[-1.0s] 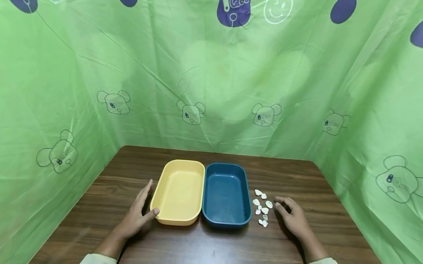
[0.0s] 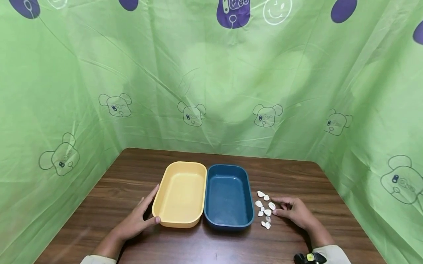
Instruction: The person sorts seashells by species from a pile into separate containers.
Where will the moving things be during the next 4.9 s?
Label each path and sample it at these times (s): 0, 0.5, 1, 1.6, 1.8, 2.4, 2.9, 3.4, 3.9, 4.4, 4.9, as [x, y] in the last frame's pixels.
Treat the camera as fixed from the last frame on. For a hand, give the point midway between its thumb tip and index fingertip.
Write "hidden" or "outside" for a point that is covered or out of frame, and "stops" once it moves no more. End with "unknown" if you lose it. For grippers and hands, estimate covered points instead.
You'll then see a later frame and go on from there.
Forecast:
oval white seashell: [272, 206] [272, 206] [273, 203] [278, 189] [271, 190] [254, 199] [233, 227] stops
right hand: [273, 207] [272, 209] [273, 207] [277, 194] [271, 195] [253, 204] [251, 204] [253, 202] [264, 194] [267, 194] [268, 198]

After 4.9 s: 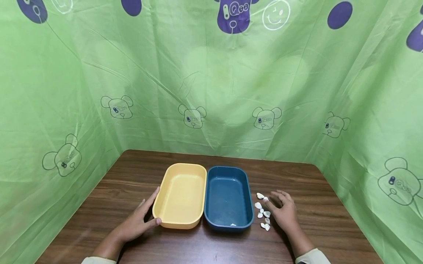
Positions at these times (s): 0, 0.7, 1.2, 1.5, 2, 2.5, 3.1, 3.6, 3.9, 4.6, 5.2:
small round white seashell: [266, 199] [266, 199] [267, 199] [269, 196] [268, 193] [256, 197] [246, 203] [241, 224] stops
right hand: [268, 199] [266, 202] [267, 202] [269, 199] [267, 196] [255, 200] [245, 206] [246, 204] [250, 202] [267, 198] [266, 199]

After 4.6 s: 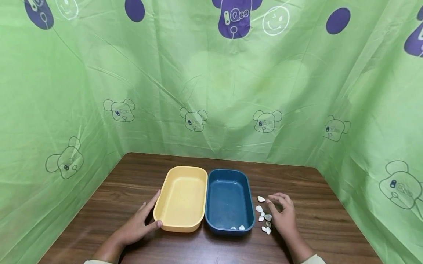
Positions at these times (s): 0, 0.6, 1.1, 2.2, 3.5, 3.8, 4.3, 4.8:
elongated white seashell: [261, 199] [261, 199] [261, 199] [263, 198] [259, 195] [253, 195] [243, 203] [244, 223]
right hand: [268, 202] [267, 203] [264, 200] [264, 201] [259, 199] [252, 200] [242, 206] [241, 205]

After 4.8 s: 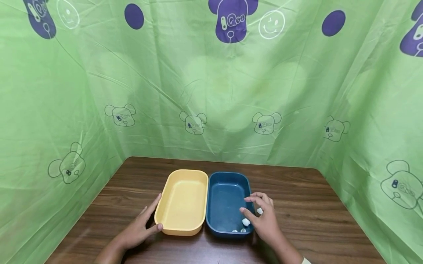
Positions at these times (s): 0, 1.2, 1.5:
right hand: [241, 207] [255, 202] [260, 202]

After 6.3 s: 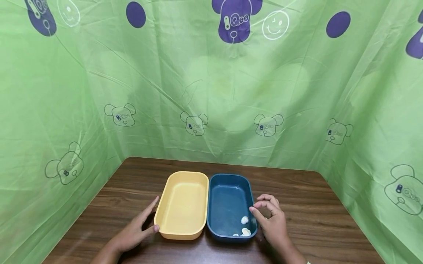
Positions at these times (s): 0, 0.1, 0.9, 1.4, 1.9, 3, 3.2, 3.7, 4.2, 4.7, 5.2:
right hand: [252, 210] [252, 209] [262, 205] [273, 211] [275, 215] [273, 221] [272, 221] [271, 223] [269, 224] [270, 224] [272, 220]

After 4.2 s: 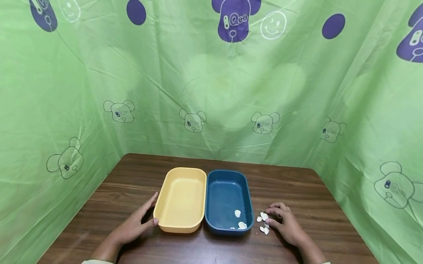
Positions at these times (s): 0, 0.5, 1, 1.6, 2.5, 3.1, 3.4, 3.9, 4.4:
broad white seashell: [265, 216] [265, 216] [267, 212] [263, 205] [250, 209] [242, 217] stops
right hand: [265, 218] [266, 218] [268, 214] [263, 208] [250, 212] [253, 210] [255, 209] [262, 211] [267, 213]

